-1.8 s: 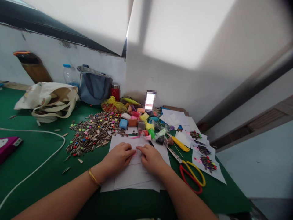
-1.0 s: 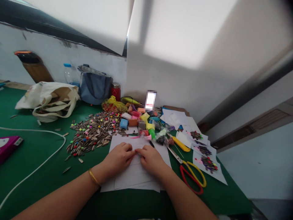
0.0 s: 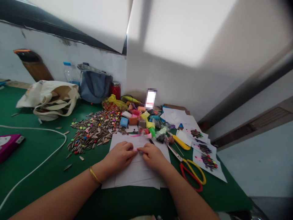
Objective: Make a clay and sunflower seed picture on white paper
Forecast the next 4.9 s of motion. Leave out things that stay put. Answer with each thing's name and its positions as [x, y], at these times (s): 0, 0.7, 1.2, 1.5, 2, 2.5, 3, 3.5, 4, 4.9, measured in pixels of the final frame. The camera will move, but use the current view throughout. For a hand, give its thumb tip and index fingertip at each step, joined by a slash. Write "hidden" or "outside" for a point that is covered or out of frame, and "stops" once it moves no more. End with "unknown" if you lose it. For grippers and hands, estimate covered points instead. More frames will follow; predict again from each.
left hand: [135, 155]/[137, 154] [132, 155]/[133, 153] [131, 157]/[132, 153] [131, 156]/[134, 155] [131, 157]/[133, 156] [131, 160]/[135, 152] [130, 159]/[133, 150] [129, 159]/[133, 152] [130, 158]/[133, 153] [127, 155]/[130, 156]
right hand: [144, 154]/[137, 149] [143, 156]/[134, 151] [141, 156]/[134, 151] [143, 155]/[134, 149] [143, 155]/[135, 148] [144, 153]/[136, 146] [141, 156]/[134, 150] [140, 158]/[133, 154] [140, 159]/[132, 154] [139, 161]/[130, 155]

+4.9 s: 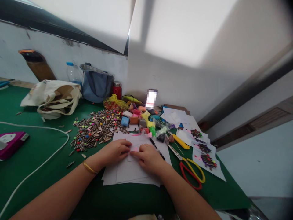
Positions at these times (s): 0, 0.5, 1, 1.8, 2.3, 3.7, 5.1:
left hand: [128, 153]/[131, 154] [127, 153]/[132, 153] [128, 154]/[133, 155] [127, 153]/[132, 149] [126, 153]/[132, 148] [128, 153]/[133, 154] [132, 155]/[138, 155]
right hand: [140, 160]/[131, 153] [140, 157]/[132, 149] [142, 155]/[134, 148] [134, 153]/[137, 152] [132, 151]/[136, 151] [134, 150]/[137, 150] [141, 144]/[140, 145]

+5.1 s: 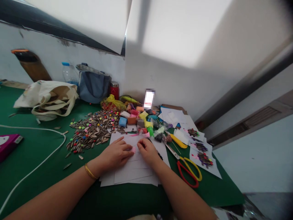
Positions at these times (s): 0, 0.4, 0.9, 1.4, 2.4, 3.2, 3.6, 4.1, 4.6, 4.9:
left hand: [130, 156]/[136, 155] [130, 157]/[136, 153] [131, 155]/[136, 150] [125, 150]/[133, 148] [123, 150]/[130, 149] [127, 152]/[134, 152] [121, 143]/[128, 140] [119, 145]/[119, 145] [121, 139]/[122, 139] [127, 139]/[127, 138]
right hand: [139, 144]/[138, 145] [139, 144]/[138, 145] [139, 144]/[138, 145] [138, 147]/[134, 147] [134, 157]/[129, 156] [139, 150]/[134, 147] [142, 147]/[138, 143] [143, 147]/[140, 143] [152, 139]/[150, 136] [147, 137]/[146, 134]

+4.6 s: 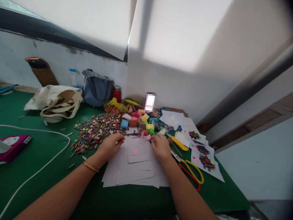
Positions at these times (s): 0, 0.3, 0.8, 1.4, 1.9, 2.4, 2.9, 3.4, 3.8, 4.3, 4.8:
small clear plastic clay wrapper: [147, 137] [146, 137] [140, 140] [140, 140] [139, 142] [140, 144] [138, 145] [136, 140] [136, 125] hidden hidden
left hand: [123, 141]/[124, 140] [129, 140]/[129, 140] [136, 140]/[134, 140] [138, 141]/[137, 139] [137, 144]/[136, 143] [135, 144]/[140, 143] [137, 146]/[137, 146] [133, 141]/[131, 141] [126, 134]/[127, 134] [128, 135]/[128, 135] [137, 143]/[135, 146]
right hand: [153, 141]/[151, 138] [148, 139]/[147, 136] [143, 142]/[141, 142] [143, 143]/[141, 142] [144, 143]/[141, 143] [143, 144]/[140, 145] [140, 147]/[137, 147] [142, 144]/[138, 140] [136, 131]/[135, 131] [133, 128]/[133, 129] [134, 147]/[135, 144]

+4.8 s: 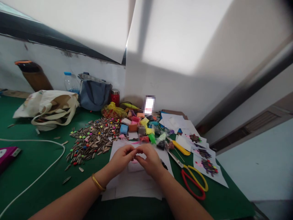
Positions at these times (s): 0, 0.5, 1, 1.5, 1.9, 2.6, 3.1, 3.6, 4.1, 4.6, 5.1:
right hand: [135, 156]/[136, 152] [138, 154]/[137, 154] [139, 153]/[137, 153] [142, 154]/[140, 155] [142, 153]/[138, 151] [142, 154]/[141, 157] [145, 148]/[140, 146] [144, 147]/[142, 152] [144, 148]/[141, 149] [143, 149]/[141, 151] [141, 151]/[139, 149]

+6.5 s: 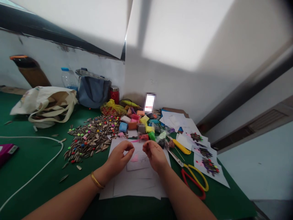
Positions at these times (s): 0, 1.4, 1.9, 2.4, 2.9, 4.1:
tiny dark clay ball: [143, 150] [136, 156] stops
left hand: [133, 149]/[133, 151] [132, 151]/[131, 153] [131, 151]/[131, 153] [131, 151]/[131, 153] [132, 151]/[132, 152] [125, 147]/[128, 147]
right hand: [149, 141]/[145, 145] [138, 156]/[135, 156] [140, 155]/[135, 154] [140, 157]/[135, 156] [142, 152]/[137, 151] [148, 146]/[144, 145]

